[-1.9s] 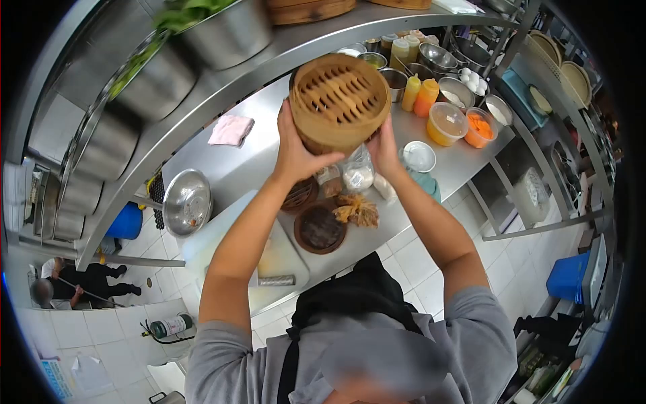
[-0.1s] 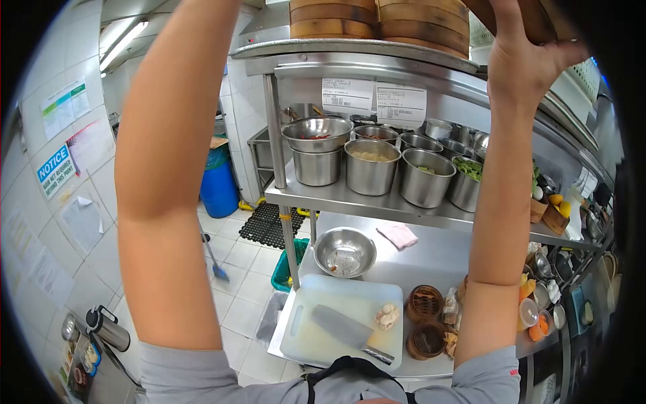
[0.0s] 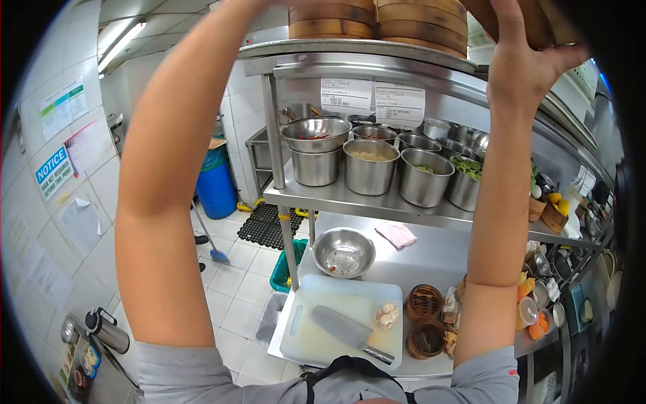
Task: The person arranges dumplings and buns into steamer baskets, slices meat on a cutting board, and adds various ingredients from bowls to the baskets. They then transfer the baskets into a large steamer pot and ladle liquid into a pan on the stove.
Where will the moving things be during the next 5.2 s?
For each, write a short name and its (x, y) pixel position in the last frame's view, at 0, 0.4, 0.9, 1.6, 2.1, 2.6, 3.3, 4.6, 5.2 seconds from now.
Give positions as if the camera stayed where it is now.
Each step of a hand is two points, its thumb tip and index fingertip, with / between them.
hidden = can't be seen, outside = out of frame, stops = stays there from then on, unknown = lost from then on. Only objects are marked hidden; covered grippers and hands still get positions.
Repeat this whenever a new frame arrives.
small dark bamboo steamer basket: hidden outside outside (161, 187) (196, 273) (327, 282) (434, 274) stops

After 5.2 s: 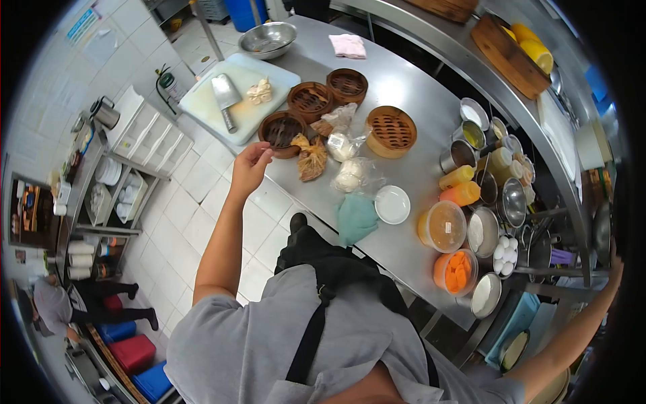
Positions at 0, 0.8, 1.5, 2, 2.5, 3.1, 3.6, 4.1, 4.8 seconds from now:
perforated metal liner disc: hidden hidden (352, 69) (347, 85) stops
perforated metal liner disc: hidden hidden (305, 88) (302, 80) (317, 97) hidden hidden hidden hidden
left hand: (270, 149)/(269, 143) (260, 161)/(262, 155) (307, 82)/(303, 71) (298, 101)/(303, 87) (318, 99)/(317, 87) (315, 92)/(328, 81) (364, 110)/(374, 97) (275, 102)/(274, 98) (262, 92)/(262, 71)

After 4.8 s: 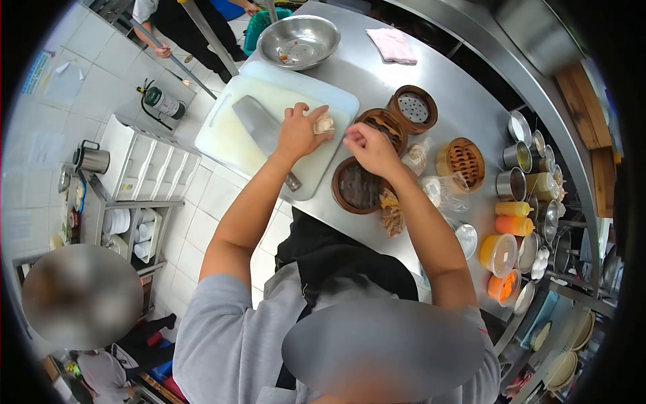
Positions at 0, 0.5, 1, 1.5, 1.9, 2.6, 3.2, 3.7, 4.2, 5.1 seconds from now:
clump of siomai dumplings: (323, 123) (313, 128) (326, 120) (366, 132) (393, 122) (415, 102) (418, 99) (421, 105) stops
clump of small pale dumplings: (302, 115) (297, 103) (288, 104) stops
left hand: (326, 132)/(322, 102) (289, 102)/(300, 85) (323, 100)/(328, 108) (362, 101)/(367, 113) (385, 132)/(394, 111) (407, 103)/(421, 97) (418, 97)/(424, 90) (416, 114)/(419, 98) (416, 114)/(421, 104) (393, 214)/(408, 196)
right hand: (345, 143)/(348, 132) (308, 141)/(314, 107) (323, 119)/(339, 104) (397, 114)/(378, 115) (398, 131)/(411, 107) (425, 107)/(429, 96) (424, 111)/(433, 97) (422, 113)/(431, 103) (424, 118)/(431, 107) (406, 217)/(412, 207)

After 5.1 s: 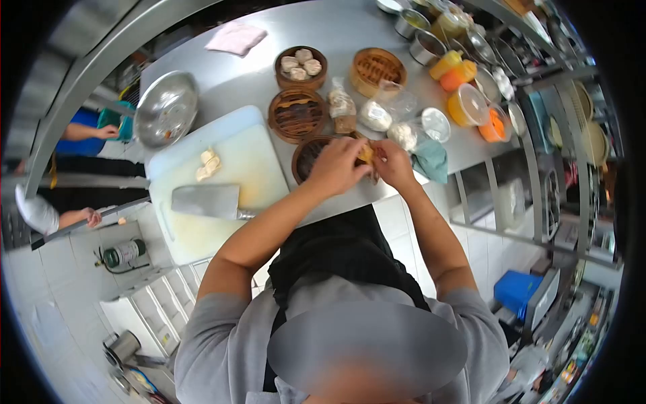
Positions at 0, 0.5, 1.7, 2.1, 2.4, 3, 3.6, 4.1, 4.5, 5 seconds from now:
sauce-stained plastic meat bag: (367, 155) (282, 200) (229, 219) (233, 217) (222, 222) (211, 208) (206, 216) (208, 217) (208, 217) (209, 223)
knotted end of plastic bag: hidden hidden hidden hidden hidden (195, 233) (197, 244) (140, 243) hidden hidden
small white dish: (435, 124) (435, 124) (428, 112) (377, 69) stops
steel cleaver: (214, 202) (214, 202) (214, 202) (214, 202) (214, 202) (219, 195) (218, 230) (280, 183) (239, 163) (278, 198)
left hand: (368, 165)/(364, 140) (274, 196)/(274, 193) (220, 232)/(220, 232) (219, 228)/(219, 226) (208, 234)/(207, 233) (199, 231)/(199, 230) (191, 247)/(194, 251) (138, 240)/(143, 243) (160, 223)/(150, 217) (192, 208)/(200, 203)
right hand: (378, 154)/(374, 142) (310, 206)/(291, 186) (439, 110)/(444, 115) (421, 56)/(429, 62) (283, 207)/(278, 184) (259, 243)/(270, 239) (247, 256)/(258, 245) (303, 234)/(298, 215) (242, 216)/(235, 192) (220, 237)/(219, 209)

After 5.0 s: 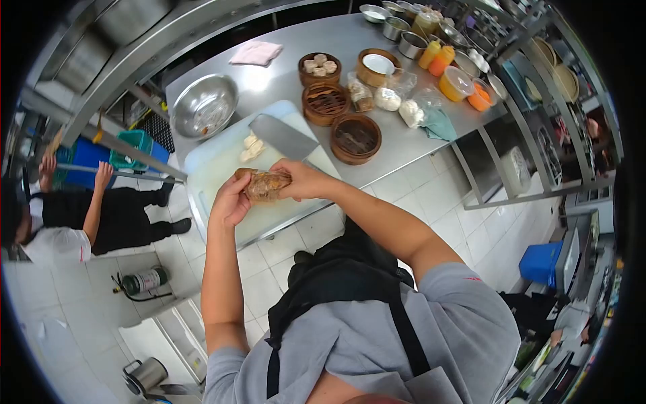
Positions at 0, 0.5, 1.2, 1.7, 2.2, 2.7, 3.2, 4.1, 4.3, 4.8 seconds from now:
sauce-stained plastic meat bag: (264, 185) (382, 54) (382, 63) (386, 49) (354, 29) (164, 187) hidden hidden hidden hidden
brown marinated meat pieces: hidden hidden (372, 75) (379, 68) (379, 63) stops
steel pot of minced garlic: hidden hidden hidden hidden hidden hidden hidden outside outside (138, 5)
left hand: (248, 171)/(253, 168) (376, 39)/(380, 42) (371, 56)/(369, 55) (368, 37)/(365, 37) (354, 31)/(352, 28) (165, 191)/(161, 190) (162, 218)/(152, 227) outside (137, 15)/(113, 23) (111, 2)/(86, 11)
right hand: (278, 193)/(273, 172) (395, 48)/(392, 48) (397, 64)/(387, 54) (402, 44)/(399, 43) (399, 28)/(394, 25) (412, 66)/(408, 64) (418, 68)/(415, 64) (439, 68)/(432, 61) (431, 67)/(423, 60) (411, 62)/(402, 55)

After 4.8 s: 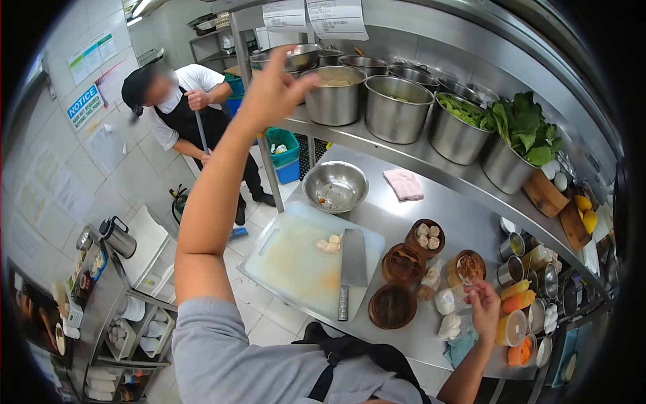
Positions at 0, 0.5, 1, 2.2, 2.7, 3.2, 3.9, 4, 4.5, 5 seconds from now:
steel bowl of sliced red chili: (291, 58) (286, 67) (434, 277) (279, 91) (302, 58) stops
steel pot of minced garlic: (334, 95) (334, 95) (334, 95) (334, 95) (334, 95) (376, 224) (459, 270) (454, 268) (300, 143) (326, 97)
left hand: (315, 81)/(302, 64) (256, 99)/(258, 94) (407, 291)/(413, 289) (228, 115)/(225, 108) (299, 57)/(287, 40) (345, 248)/(344, 236) (446, 284)/(442, 272) (441, 282)/(438, 270) (259, 162)/(260, 137) (318, 102)/(307, 93)
right hand: (472, 289)/(473, 279) (473, 295)/(474, 284) (431, 284)/(437, 282) (490, 276)/(489, 275) (484, 284)/(484, 281) (470, 271)/(473, 258) (480, 260)/(481, 257) (491, 253)/(492, 252) (496, 258)/(498, 258) (486, 289)/(488, 289)

